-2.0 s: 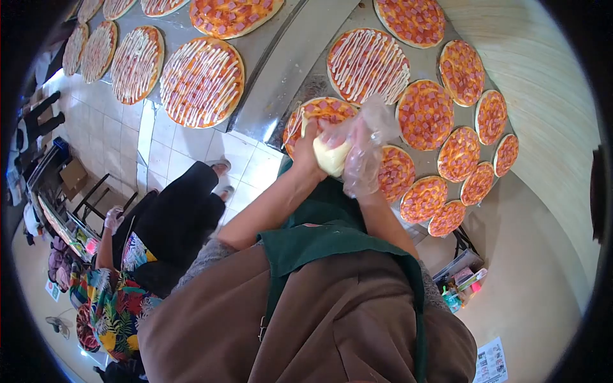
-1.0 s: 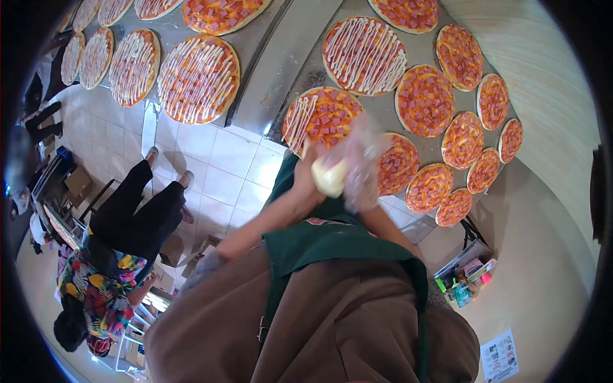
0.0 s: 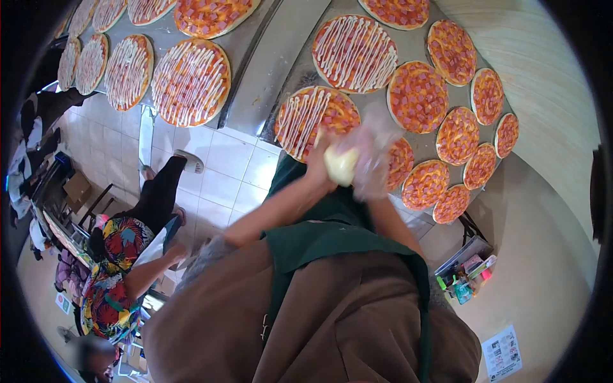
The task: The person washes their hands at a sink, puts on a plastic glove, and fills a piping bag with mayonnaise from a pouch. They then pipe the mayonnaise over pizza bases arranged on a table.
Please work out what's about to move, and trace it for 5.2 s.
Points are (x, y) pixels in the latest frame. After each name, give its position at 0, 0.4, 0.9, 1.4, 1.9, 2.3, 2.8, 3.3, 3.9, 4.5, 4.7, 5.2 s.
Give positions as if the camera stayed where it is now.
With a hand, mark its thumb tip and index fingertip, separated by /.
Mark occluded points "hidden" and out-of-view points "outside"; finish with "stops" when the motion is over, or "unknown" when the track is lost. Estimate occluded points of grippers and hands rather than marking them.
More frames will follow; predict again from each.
piping bag of mayonnaise: (343, 163) (344, 170) (337, 195) (366, 163) (372, 161) (370, 169) (361, 194) (340, 184) (301, 175) (432, 151) (442, 129) (442, 112)
left hand: (330, 131)/(344, 133) (332, 138)/(348, 140) (337, 162)/(343, 160) (350, 142)/(361, 150) (355, 142)/(364, 147) (355, 144)/(367, 150) (362, 162)/(367, 168) (326, 141)/(335, 150) (282, 138)/(293, 143) (420, 113)/(430, 126) (419, 90)/(428, 103) (415, 88)/(423, 99)
right hand: (352, 153)/(355, 133) (359, 157)/(364, 140) (359, 169)/(366, 151) (377, 159)/(382, 145) (378, 155)/(385, 139) (381, 163)/(387, 146) (374, 177)/(383, 163) (352, 168)/(357, 151) (306, 151)/(306, 135) (482, 150)/(462, 165) (502, 125)/(482, 136) (492, 102)/(478, 114)

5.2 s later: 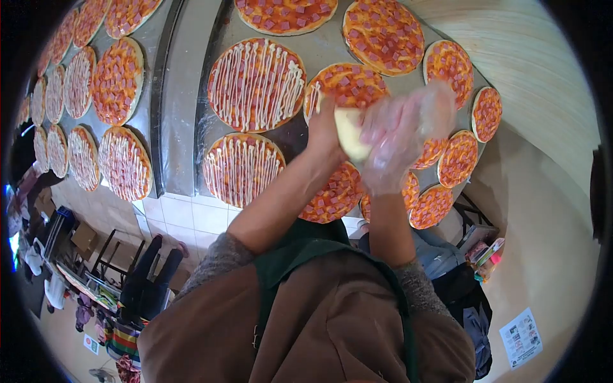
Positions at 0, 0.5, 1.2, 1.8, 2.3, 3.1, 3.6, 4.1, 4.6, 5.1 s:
piping bag of mayonnaise: (354, 133) (354, 168) (363, 186) (389, 121) (386, 142) (401, 135) (409, 143) (419, 125) (413, 155) (402, 189)
left hand: (329, 103)/(345, 113) (331, 117)/(349, 124) (349, 134)/(360, 145) (364, 99)/(376, 111) (362, 107)/(374, 119) (373, 109)/(385, 118) (396, 113)/(403, 118) (400, 102)/(406, 113) (400, 123)/(401, 130) (390, 149)/(392, 154)
right hand: (415, 105)/(391, 134) (409, 122)/(397, 137) (417, 135)/(405, 144) (423, 116)/(418, 117) (418, 128)/(414, 128) (428, 126)/(429, 120) (454, 122)/(444, 125) (443, 118)/(442, 109) (455, 137)/(445, 139) (439, 158)/(438, 147)

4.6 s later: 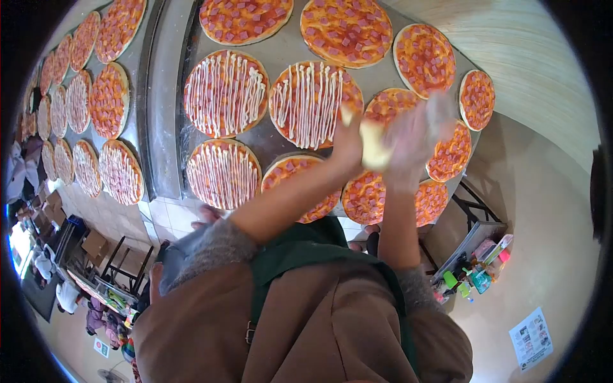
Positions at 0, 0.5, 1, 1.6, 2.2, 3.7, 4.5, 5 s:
piping bag of mayonnaise: (375, 146) (370, 183) (384, 144) (382, 177) (330, 243) (304, 222) (312, 249) (314, 259)
left hand: (364, 114)/(368, 122) (359, 143)/(364, 147) (365, 116)/(374, 125) (368, 138)/(373, 142) (323, 206)/(328, 211) (299, 206)/(301, 201) (309, 216)/(310, 213) (310, 222)/(316, 226)
right hand: (412, 118)/(404, 122) (401, 145)/(402, 134) (426, 116)/(416, 123) (430, 139)/(420, 151) (342, 230)/(339, 217) (311, 228)/(315, 220) (320, 230)/(330, 218) (329, 239)/(331, 228)

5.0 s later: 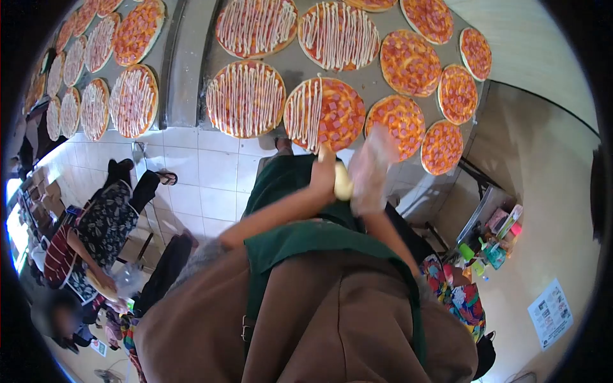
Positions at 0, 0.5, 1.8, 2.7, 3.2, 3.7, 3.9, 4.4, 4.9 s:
piping bag of mayonnaise: (344, 180) (360, 131) (363, 177) (384, 138) (379, 156) (374, 182) (384, 157) (403, 161) (488, 206)
left hand: (337, 140)/(342, 149) (342, 106)/(352, 120) (351, 141)/(359, 151) (380, 119)/(380, 126) (377, 130)/(377, 139) (373, 152)/(375, 156) (381, 131)/(385, 138) (384, 129)/(382, 131) (486, 221)/(500, 199)
right hand: (362, 144)/(364, 135) (372, 120)/(376, 113) (379, 148)/(384, 135) (387, 135)/(400, 116) (386, 141)/(392, 132) (388, 153)/(398, 139) (392, 145)/(401, 131) (427, 153)/(427, 142) (474, 202)/(483, 174)

